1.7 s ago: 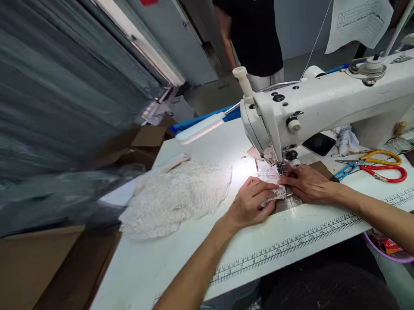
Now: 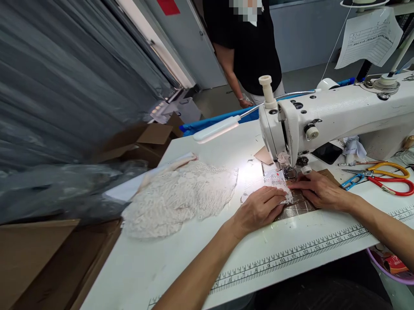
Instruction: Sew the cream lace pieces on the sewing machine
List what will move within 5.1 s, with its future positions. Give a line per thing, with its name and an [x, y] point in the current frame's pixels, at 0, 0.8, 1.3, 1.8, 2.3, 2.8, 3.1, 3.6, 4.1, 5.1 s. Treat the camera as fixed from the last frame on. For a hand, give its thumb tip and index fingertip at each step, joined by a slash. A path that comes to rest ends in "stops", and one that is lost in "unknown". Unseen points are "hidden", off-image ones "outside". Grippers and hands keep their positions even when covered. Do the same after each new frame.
left hand: [282, 201]/[288, 201] [283, 202]/[289, 203] [284, 204]/[292, 202] [285, 203]/[291, 203] [284, 203]/[289, 202] [285, 202]/[289, 201] [284, 202]/[289, 201] [284, 203]/[288, 202] [283, 202]/[289, 201] [284, 197]/[283, 188]
right hand: [303, 188]/[287, 188] [302, 187]/[287, 184] [299, 194]/[285, 193] [303, 186]/[289, 185] [300, 198]/[287, 198] [301, 193]/[285, 193] [301, 193]/[284, 193] [305, 187]/[287, 185] [300, 198]/[285, 199] [298, 198]/[285, 198]

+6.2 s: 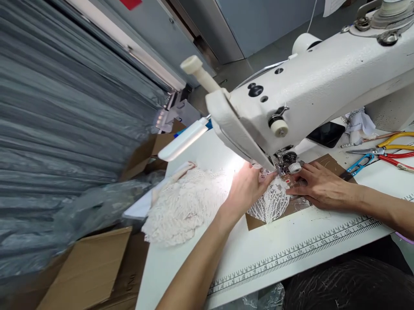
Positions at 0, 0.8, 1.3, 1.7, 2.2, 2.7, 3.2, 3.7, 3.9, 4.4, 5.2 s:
cream lace piece: [270, 199] [274, 180] [272, 177] [273, 175] [270, 174] [269, 172] [268, 170] [264, 167] [262, 166] [261, 165] [267, 167]
left hand: [274, 171]/[274, 168] [284, 190]/[281, 178] [279, 187]/[282, 172] [278, 187]/[284, 172] [280, 187]/[284, 172] [280, 185]/[284, 178] [280, 184]/[284, 178] [280, 177]/[281, 172] [275, 176]/[274, 170] [272, 176]/[274, 178] [277, 179]/[282, 180]
right hand: [300, 190]/[287, 194] [298, 192]/[284, 192] [301, 188]/[284, 187] [300, 188]/[284, 187] [300, 188]/[283, 186] [301, 187]/[283, 186] [299, 189]/[283, 183] [291, 181]/[281, 176] [297, 177]/[288, 175] [297, 180]/[291, 179] [297, 186]/[284, 182]

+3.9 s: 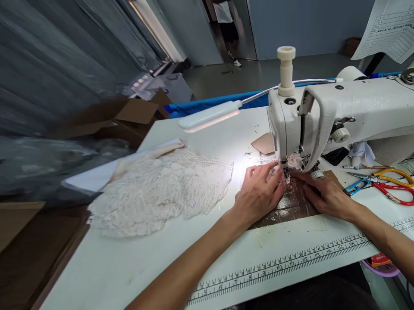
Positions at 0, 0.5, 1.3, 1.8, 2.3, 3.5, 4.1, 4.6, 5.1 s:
left hand: [283, 179]/[281, 174] [281, 179]/[281, 181] [283, 183]/[288, 185] [285, 186]/[290, 188] [284, 185]/[288, 189] [282, 187]/[287, 188] [285, 191]/[285, 190] [283, 190]/[286, 183] [285, 190]/[284, 182]
right hand: [304, 185]/[293, 181] [303, 188]/[294, 186] [300, 194]/[286, 187] [304, 184]/[293, 186] [299, 187]/[286, 182] [300, 188]/[286, 185] [299, 190]/[285, 185] [301, 187]/[287, 179] [304, 167]/[307, 177]

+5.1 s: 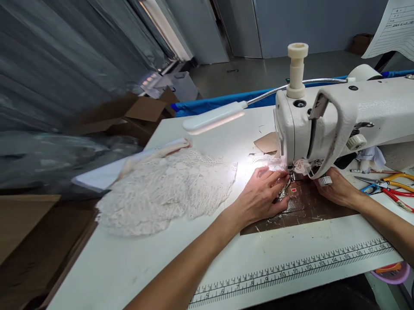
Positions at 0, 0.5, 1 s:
left hand: [289, 193]/[289, 185] [287, 187]/[288, 176] [276, 171]/[279, 168]
right hand: [310, 170]/[312, 181] [312, 182]/[308, 174] [311, 185]/[304, 182]

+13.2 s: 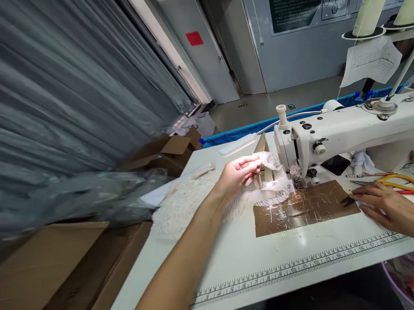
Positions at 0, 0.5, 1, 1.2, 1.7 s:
cream lace piece: [273, 181] [276, 191] [273, 189] [274, 186] [274, 185]
blue-handled thread snips: [354, 199] [309, 201] [286, 194] stops
left hand: [262, 164]/[260, 158] [275, 194]/[271, 176] [276, 196]/[274, 180] [272, 193]/[269, 175] [277, 197]/[274, 178]
right hand: [362, 200]/[350, 197] [305, 201]/[304, 205] [278, 190]/[286, 200] [280, 193]/[284, 199] [280, 195]/[285, 200]

